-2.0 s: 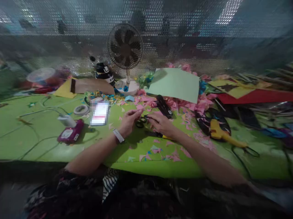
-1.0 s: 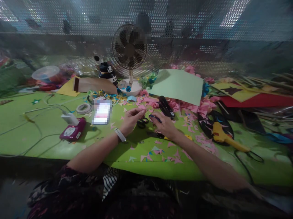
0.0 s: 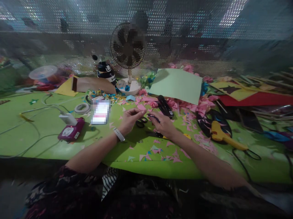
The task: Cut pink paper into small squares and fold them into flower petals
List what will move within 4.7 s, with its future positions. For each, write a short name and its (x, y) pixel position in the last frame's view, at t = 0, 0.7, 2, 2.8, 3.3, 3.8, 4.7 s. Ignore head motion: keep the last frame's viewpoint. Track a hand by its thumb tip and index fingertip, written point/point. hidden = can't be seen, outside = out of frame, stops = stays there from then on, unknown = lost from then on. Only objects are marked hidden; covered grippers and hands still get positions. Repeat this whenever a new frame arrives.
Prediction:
folded pink paper petal: (144, 111) (140, 109) (148, 115) (149, 116) stops
left hand: (146, 112)/(143, 114) (143, 108)/(140, 110) (147, 113)/(148, 114) (149, 114)/(149, 114) (150, 115)/(150, 116) stops
right hand: (148, 118)/(145, 114) (150, 116)/(149, 121) (151, 116)/(150, 117) (153, 112)/(153, 121) (151, 114)/(154, 123) (150, 115)/(155, 125) (150, 116)/(155, 125)

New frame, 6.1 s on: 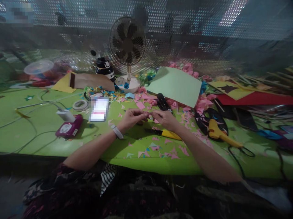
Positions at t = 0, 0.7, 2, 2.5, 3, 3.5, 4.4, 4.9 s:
folded pink paper petal: (150, 116) (146, 111) (144, 108) stops
left hand: (150, 115)/(149, 115) (146, 109)/(145, 113) (147, 109)/(143, 112) (146, 108)/(142, 112) (145, 107)/(140, 113) (146, 109)/(141, 114) (146, 109)/(142, 114) (146, 109)/(144, 112)
right hand: (150, 113)/(155, 120) (148, 117)/(146, 117) (148, 116)/(143, 113) (147, 117)/(144, 112) (147, 116)/(144, 111) (148, 115)/(145, 115) stops

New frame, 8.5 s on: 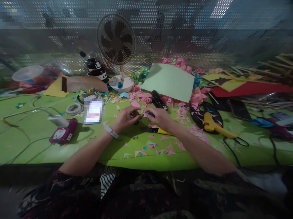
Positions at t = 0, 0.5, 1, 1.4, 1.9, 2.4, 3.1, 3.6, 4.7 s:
blue lighter: (151, 114) (154, 111) (152, 115) (177, 105) hidden hidden hidden (177, 117) (177, 117)
folded pink paper petal: (141, 113) (130, 106) (128, 106) (132, 108) (143, 97) (141, 99) (144, 101) (145, 105) (145, 105)
left hand: (142, 115)/(142, 110) (132, 107)/(132, 107) (129, 108)/(131, 108) (133, 110)/(134, 110) (144, 99)/(144, 97) (141, 101)/(144, 101) (142, 99)/(141, 97) (146, 105)/(142, 103) (146, 109)/(144, 108)
right hand: (147, 114)/(144, 112) (150, 111)/(149, 112) (146, 116)/(148, 119) (173, 108)/(178, 112) (168, 107)/(171, 109) (166, 106)/(168, 107) (153, 103)/(154, 105) (146, 107)/(150, 111) (149, 103)/(149, 105)

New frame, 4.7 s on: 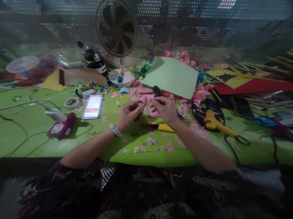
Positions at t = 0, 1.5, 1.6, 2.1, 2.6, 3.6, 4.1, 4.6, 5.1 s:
folded pink paper petal: (146, 100) (135, 100) (136, 100) (135, 99) (135, 100) stops
yellow hot glue gun: (215, 123) (226, 112) (220, 108) (153, 106) (153, 106) stops
left hand: (146, 105)/(144, 104) (140, 100)/(138, 101) (140, 100)/(139, 101) (138, 99)/(137, 102) (138, 99)/(139, 100) stops
right hand: (150, 99)/(150, 101) (220, 121)/(224, 115) (209, 116)/(214, 113) (145, 114)/(146, 111) (146, 112)/(148, 113) (146, 113)/(147, 110) stops

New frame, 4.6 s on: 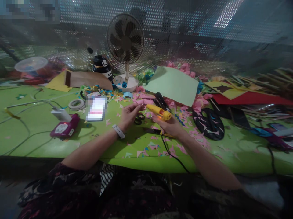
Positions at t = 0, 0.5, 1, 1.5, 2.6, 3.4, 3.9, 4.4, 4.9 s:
yellow hot glue gun: (160, 113) (160, 113) (160, 114) (203, 122) (211, 131) stops
small pink paper piece: (158, 115) (158, 115) (158, 115) (158, 115) (148, 116) (148, 109) stops
right hand: (150, 119)/(149, 115) (151, 118)/(150, 116) (151, 120)/(150, 118) (199, 130)/(203, 123) (147, 122)/(148, 122) (147, 115)/(146, 116) (146, 115)/(145, 113) (147, 115)/(142, 112) (144, 116)/(143, 115)

